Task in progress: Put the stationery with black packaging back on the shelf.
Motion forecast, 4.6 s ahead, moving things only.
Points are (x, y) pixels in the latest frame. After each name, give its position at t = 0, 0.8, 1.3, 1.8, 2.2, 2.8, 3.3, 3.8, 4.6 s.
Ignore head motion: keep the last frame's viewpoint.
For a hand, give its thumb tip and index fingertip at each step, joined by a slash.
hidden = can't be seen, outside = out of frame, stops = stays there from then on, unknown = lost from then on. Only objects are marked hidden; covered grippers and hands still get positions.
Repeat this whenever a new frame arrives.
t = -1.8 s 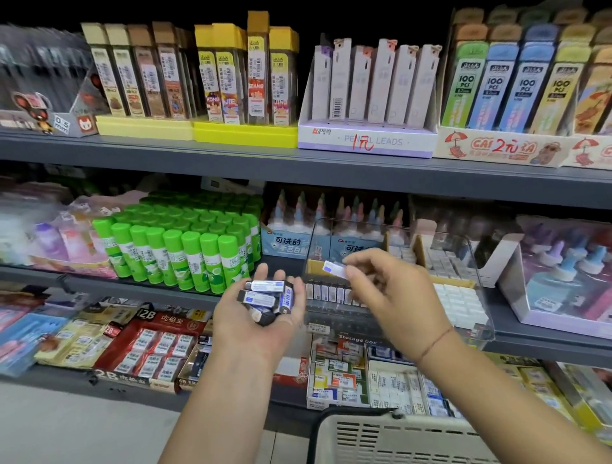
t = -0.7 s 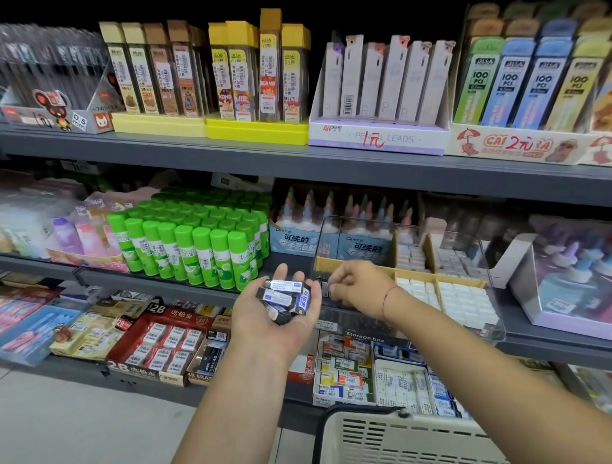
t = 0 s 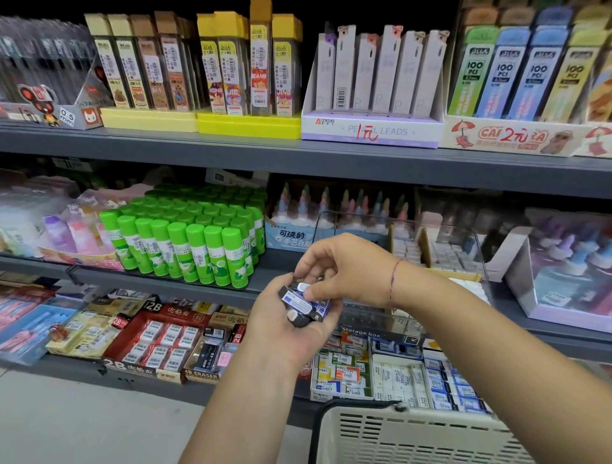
bunch of black-wrapped erasers: (303, 304) (282, 299) (281, 300) (287, 294) (283, 298) (278, 299) (284, 300) (292, 301) (288, 306)
black eraser with blue-white label: (320, 307) (301, 297) (301, 297) (311, 295) (338, 259) (330, 287) hidden hidden hidden
black eraser with blue-white label: hidden hidden hidden hidden (291, 294) (285, 294) (289, 297) (299, 297) (352, 265)
left hand: (305, 269)/(325, 265) (276, 269)/(300, 260) (274, 270)/(300, 261) (284, 264)/(309, 255) (277, 265)/(300, 257) (272, 266)/(295, 259) (277, 268)/(301, 263) (290, 267)/(313, 264) (287, 273)/(305, 274)
right hand: (303, 293)/(296, 279) (320, 285)/(324, 277) (323, 282)/(322, 286) (310, 301)/(303, 278) (341, 261)/(351, 257) (330, 277)/(337, 273) (327, 287)/(330, 281) (333, 257)/(329, 256) (354, 268)/(343, 250)

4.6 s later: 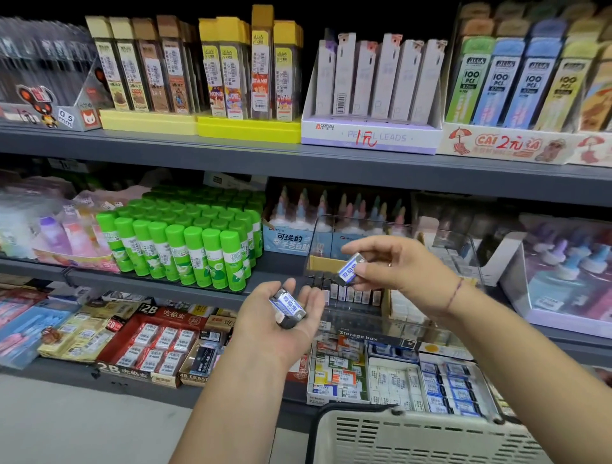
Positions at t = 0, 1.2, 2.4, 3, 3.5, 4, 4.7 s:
bunch of black-wrapped erasers: (287, 309) (300, 313) (275, 304) (295, 302) hidden hidden hidden
black eraser with blue-white label: (351, 269) (332, 288) (335, 292) hidden hidden hidden hidden
black eraser with blue-white label: (289, 305) (302, 309) (278, 300) (302, 295) (347, 283) hidden hidden
black eraser with blue-white label: hidden hidden (271, 313) (289, 309) (292, 316) (294, 314) (322, 304)
left hand: (286, 277)/(303, 278) (305, 282)/(320, 287) (276, 273)/(294, 275) (297, 272)/(326, 278) (297, 276)/(322, 284) (289, 301)/(315, 291) (315, 282)/(336, 284)
right hand: (352, 271)/(341, 254) (323, 286)/(320, 277) (339, 295)/(338, 279) (335, 272)/(337, 267) (341, 273)/(341, 258) (338, 296)/(335, 282) (322, 318)/(302, 291)

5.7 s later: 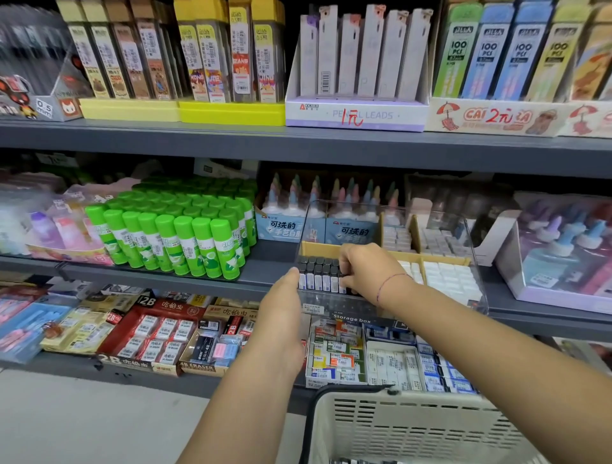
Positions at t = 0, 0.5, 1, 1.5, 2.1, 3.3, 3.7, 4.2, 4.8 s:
bunch of black-wrapped erasers: hidden outside outside outside outside outside outside outside (328, 452)
left hand: (302, 274)/(313, 278) (329, 383)/(308, 364) (342, 439)/(311, 390) (337, 438)/(310, 392) (335, 440)/(309, 393) (336, 439)/(309, 393) (347, 427)/(337, 397) (355, 413)/(382, 401) (298, 401)/(315, 391)
right hand: (342, 279)/(345, 271) (383, 431)/(391, 430) outside/(374, 451) outside/(368, 454) outside outside outside/(371, 441) outside/(356, 398) outside/(361, 451)

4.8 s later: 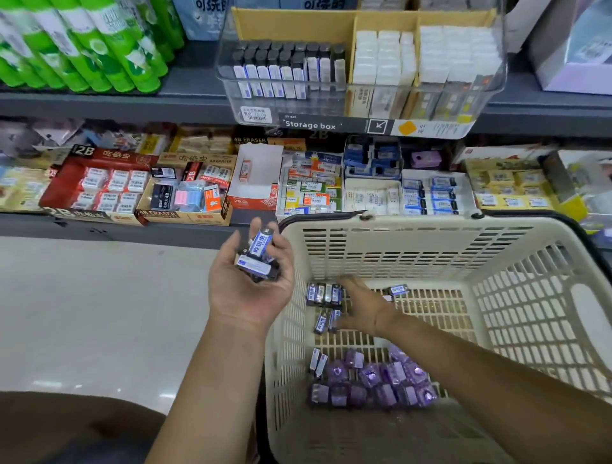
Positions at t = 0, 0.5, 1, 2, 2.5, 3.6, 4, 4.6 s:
bunch of black-wrapped erasers: (257, 256) (274, 255) (277, 257) (285, 262) (300, 263) (299, 82) (205, 8) (150, 7)
small bunch of black-wrapped erasers: (329, 295) (325, 296) (339, 304) (341, 313) (365, 240) hidden hidden hidden
left hand: (250, 226)/(267, 215) (263, 228)/(282, 217) (260, 227)/(287, 213) (273, 230)/(298, 222) (288, 235)/(308, 230) (297, 25)/(333, 4) outside outside
right hand: (331, 323)/(335, 276) (314, 309)/(320, 281) (325, 316)/(334, 296) (335, 323)/(330, 300) (345, 256)/(343, 228) (371, 36)/outside outside (308, 71)/(305, 55)

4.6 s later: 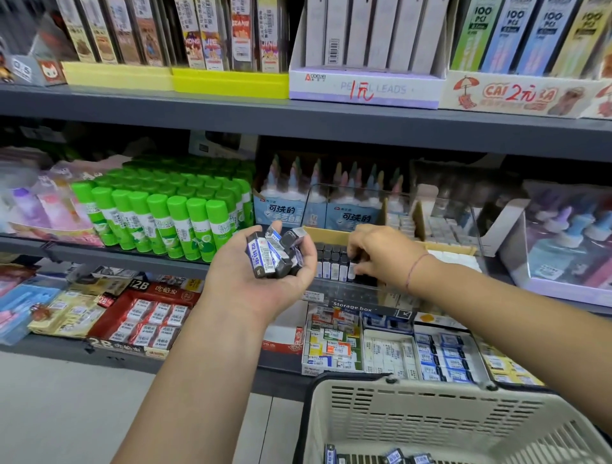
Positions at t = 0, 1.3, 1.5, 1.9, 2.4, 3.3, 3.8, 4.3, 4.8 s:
bunch of black-wrapped erasers: (274, 253) (280, 256) (281, 254) (283, 254) (283, 258) (318, 272) (303, 267) (302, 265) (316, 267)
black eraser with blue-white label: hidden (366, 228) (364, 242) (361, 263) hidden hidden hidden hidden hidden
black eraser with blue-white label: (292, 237) (298, 241) (298, 240) (300, 239) (299, 244) (350, 240) (363, 256) (362, 272) hidden
left hand: (274, 222)/(288, 216) (281, 228)/(296, 219) (282, 227)/(297, 220) (284, 227)/(301, 221) (282, 229)/(299, 224) (321, 241)/(339, 239) (302, 235)/(324, 234) (302, 235)/(323, 232) (322, 234)/(339, 230)
right hand: (351, 267)/(349, 256) (364, 237)/(366, 222) (367, 243)/(370, 236) (363, 266)/(367, 252) (348, 263)/(349, 252) (342, 243)/(337, 231) (365, 259)/(364, 243) (355, 271)/(359, 251) (334, 245)/(329, 232)

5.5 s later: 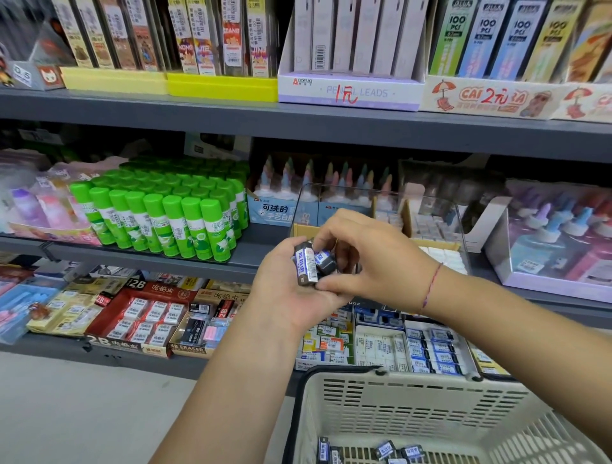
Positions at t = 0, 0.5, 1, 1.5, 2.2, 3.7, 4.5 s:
bunch of black-wrapped erasers: (313, 263) (301, 264) (300, 263) (284, 264) (282, 267) (247, 270) (259, 271)
black eraser with blue-white label: hidden (354, 228) (359, 267) hidden hidden hidden hidden
black eraser with blue-white label: hidden hidden hidden hidden hidden (261, 268) (286, 247)
left hand: (322, 237)/(341, 240) (305, 238)/(321, 234) (302, 238)/(319, 233) (285, 237)/(303, 232) (289, 235)/(313, 235) (239, 239)/(263, 237) (257, 240)/(284, 238)
right hand: (318, 282)/(315, 253) (361, 224)/(357, 214) (352, 259)/(344, 241) (351, 257)/(347, 239) (283, 278)/(276, 251) (298, 258)/(291, 255) (279, 246)/(279, 236)

